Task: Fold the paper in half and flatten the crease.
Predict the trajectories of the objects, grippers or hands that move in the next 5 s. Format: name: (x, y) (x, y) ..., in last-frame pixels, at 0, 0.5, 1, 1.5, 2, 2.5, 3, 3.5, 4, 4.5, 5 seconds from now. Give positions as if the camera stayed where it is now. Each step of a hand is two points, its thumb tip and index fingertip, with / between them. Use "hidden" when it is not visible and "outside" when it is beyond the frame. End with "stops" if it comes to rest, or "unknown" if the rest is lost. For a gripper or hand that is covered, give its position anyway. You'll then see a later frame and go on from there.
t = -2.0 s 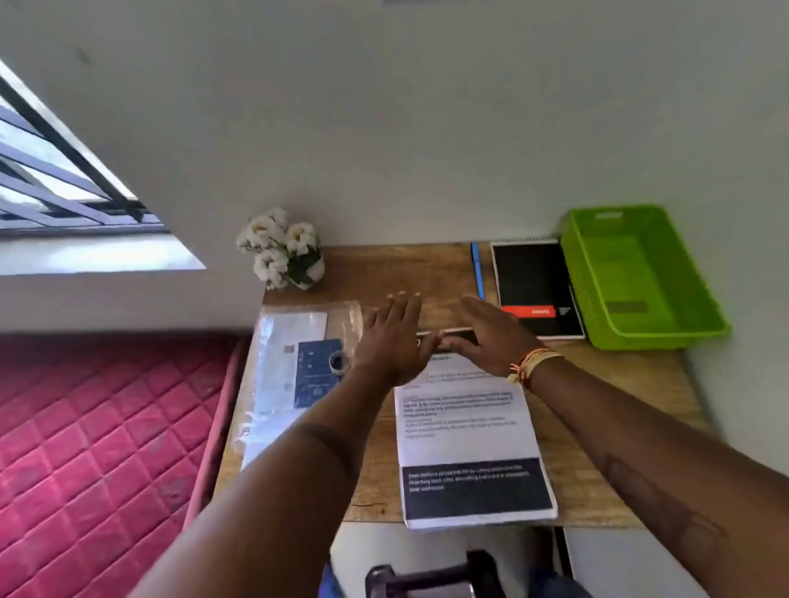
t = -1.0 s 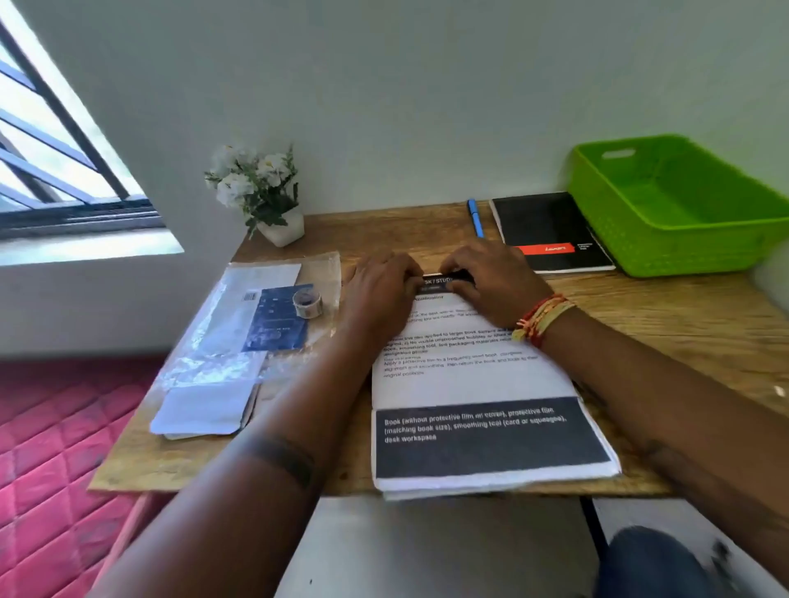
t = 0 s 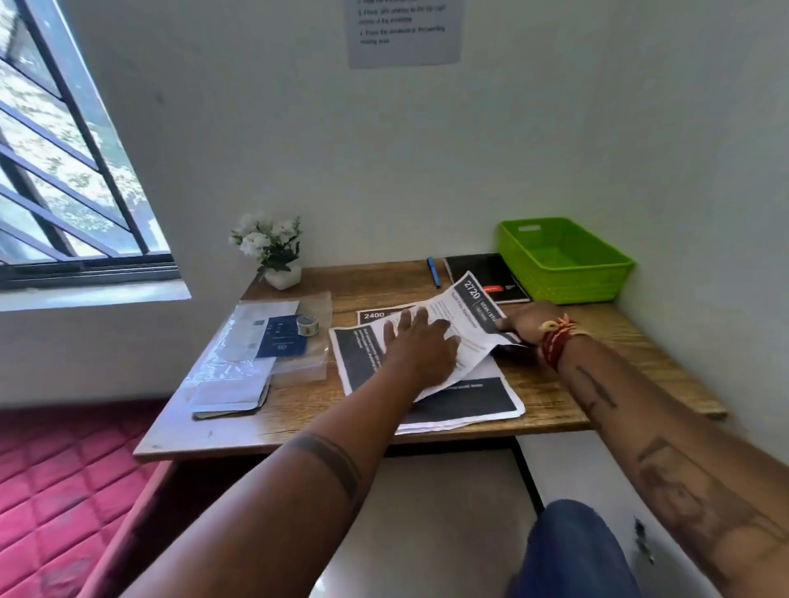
printed paper sheet: (425, 339) (413, 358) stops
left hand: (456, 336)/(447, 319) (444, 357)/(446, 340) (437, 331)/(432, 311) (445, 325)/(441, 320) (443, 327)/(449, 308) (450, 328)/(450, 309) (449, 329)/(449, 308) (447, 328)/(440, 307) stops
right hand: (494, 316)/(509, 323) (467, 332)/(460, 334) (459, 347)/(457, 344) (447, 320)/(456, 319) (450, 329)/(463, 323) (465, 358)/(480, 347) (469, 363)/(475, 344) (474, 321)/(454, 318) (459, 304)/(447, 301) (447, 307)/(445, 305) (457, 336)/(472, 319)

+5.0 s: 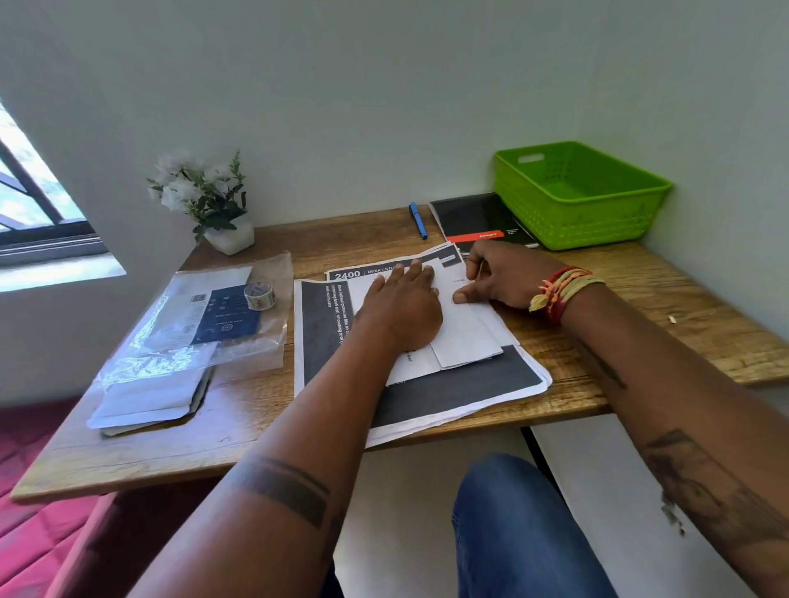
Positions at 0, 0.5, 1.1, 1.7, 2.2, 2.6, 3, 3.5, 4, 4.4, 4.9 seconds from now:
printed paper sheet: (394, 325) (394, 322) (395, 324) (395, 327) (395, 328) (394, 326) (394, 325) (392, 321) (378, 322) (379, 327) (381, 331)
left hand: (433, 288)/(427, 262) (432, 288)/(427, 262) (431, 288)/(426, 262) (427, 288)/(427, 264) (427, 289)/(424, 264) (423, 289)/(423, 264) (423, 290)/(425, 265) (417, 270)/(415, 280) (368, 263)/(376, 259) (347, 269)/(355, 259) (362, 285)/(365, 271)
right hand: (453, 296)/(470, 274) (474, 334)/(484, 301) (444, 256)/(448, 263) (435, 251)/(445, 252) (434, 259)/(443, 265) (436, 247)/(439, 249) (424, 252)/(437, 262) (427, 255)/(431, 276) (394, 317)/(390, 292) (395, 322)/(392, 302) (393, 318)/(390, 302)

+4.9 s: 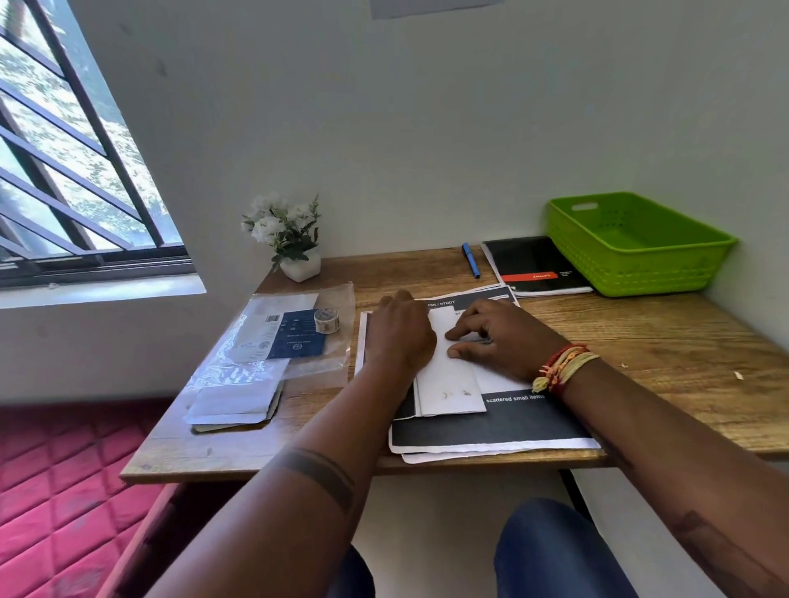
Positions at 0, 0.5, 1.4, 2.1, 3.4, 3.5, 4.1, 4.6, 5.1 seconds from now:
left hand: (420, 317)/(422, 305) (435, 334)/(440, 307) (453, 339)/(443, 308) (456, 339)/(443, 308) (443, 335)/(443, 308) (442, 335)/(444, 307) (441, 335)/(443, 308) (441, 335)/(443, 308) (437, 333)/(433, 304)
right hand: (448, 350)/(445, 335) (445, 314)/(463, 312) (457, 360)/(480, 343) (468, 412)/(484, 367) (446, 320)/(455, 303) (448, 329)/(459, 305) (462, 390)/(462, 331) (468, 391)/(465, 334) (443, 307)/(450, 305)

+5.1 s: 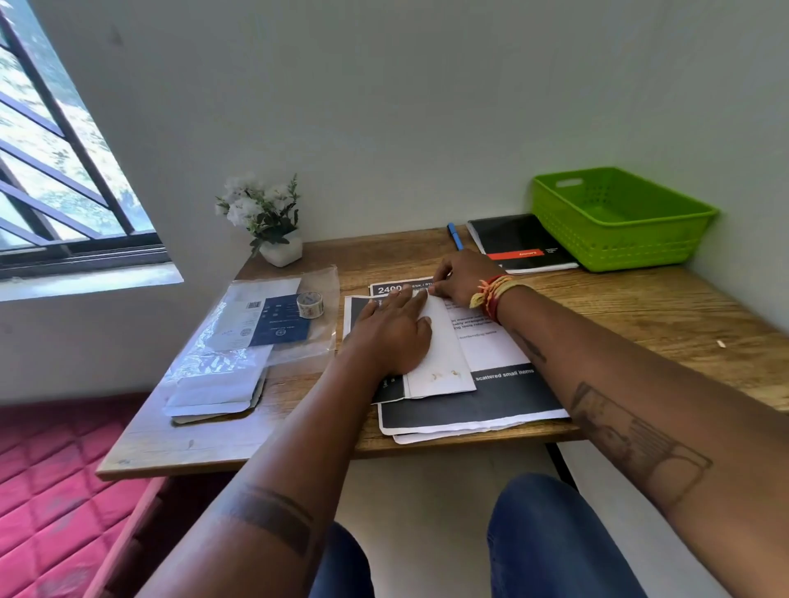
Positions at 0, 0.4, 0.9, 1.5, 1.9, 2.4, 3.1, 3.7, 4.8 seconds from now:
printed paper sheet: (424, 345) (424, 347) (428, 342) (456, 318) (423, 321) (409, 331) (412, 333) stops
left hand: (424, 314)/(419, 285) (422, 314)/(416, 285) (414, 310)/(419, 291) (445, 268)/(448, 286) (408, 279)/(421, 292) (398, 302)/(386, 267) (405, 318)/(418, 287) stops
right hand: (430, 287)/(437, 286) (432, 284)/(438, 282) (435, 263)/(437, 261) (458, 249)/(456, 260) (431, 298)/(428, 289) (420, 317)/(418, 309) (420, 314)/(438, 296) (428, 360)/(447, 320) (434, 290)/(431, 279)

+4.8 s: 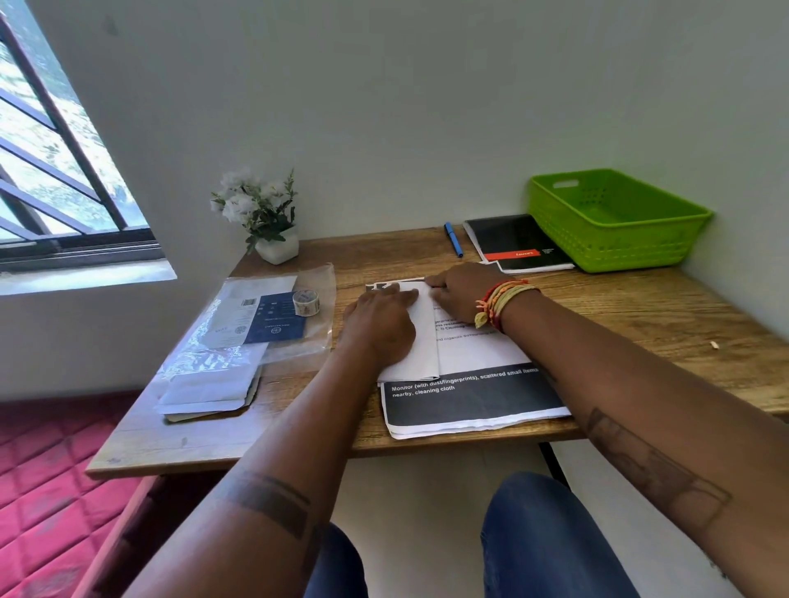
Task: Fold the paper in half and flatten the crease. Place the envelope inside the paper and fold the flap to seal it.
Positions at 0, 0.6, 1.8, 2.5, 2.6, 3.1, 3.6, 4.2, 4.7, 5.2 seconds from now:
printed paper sheet: (412, 332) (411, 332) (393, 345) stops
white envelope: (208, 388) (208, 388) (208, 388) (208, 388) (208, 388) (203, 401) (198, 388) (162, 364) (193, 244) (298, 356)
left hand: (399, 317)/(412, 284) (398, 320)/(412, 285) (343, 319)/(361, 304) (151, 433)/(172, 390) (160, 438)/(171, 388) (165, 452)/(187, 397) (176, 419)/(137, 364) (87, 355)/(102, 361) (266, 246)/(150, 126) (410, 337)/(382, 273)
right hand: (431, 289)/(427, 278) (424, 351)/(438, 290) (367, 355)/(370, 309) (203, 413)/(220, 390) (196, 420)/(222, 394) (207, 436)/(207, 406) (202, 401)/(208, 388) (143, 351)/(120, 325) (290, 160)/(280, 149) (414, 302)/(415, 307)

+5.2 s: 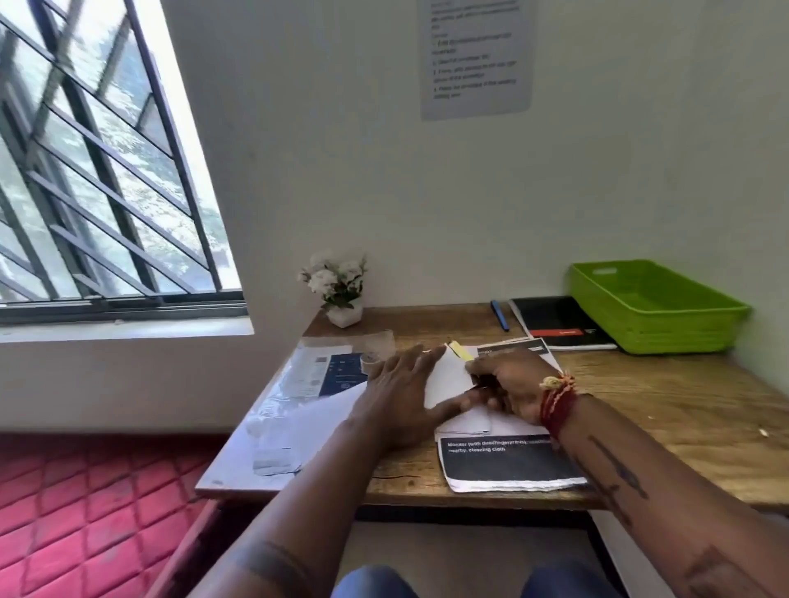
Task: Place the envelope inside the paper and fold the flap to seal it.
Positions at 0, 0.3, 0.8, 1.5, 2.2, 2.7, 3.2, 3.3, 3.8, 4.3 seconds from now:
printed paper sheet: (471, 417) (471, 417) (470, 375) (481, 362) (534, 318) (507, 334) (496, 343) (494, 349) (492, 351) (497, 356)
white envelope: (364, 409) (379, 413) (380, 417) (380, 414) (382, 410) (382, 412) (381, 410) (382, 409) (382, 409) (376, 419)
left hand: (467, 399)/(442, 342) (477, 398)/(455, 358) (480, 402)/(454, 357) (481, 402)/(456, 355) (484, 392)/(455, 345) stops
right hand: (468, 369)/(470, 374) (491, 348)/(491, 364) (465, 337)/(472, 351) (481, 324)/(482, 330) (539, 310)/(531, 304) (494, 342)/(500, 329) (476, 352)/(474, 364) (477, 344)/(476, 350) (476, 363)/(485, 346) (476, 368)/(486, 354)

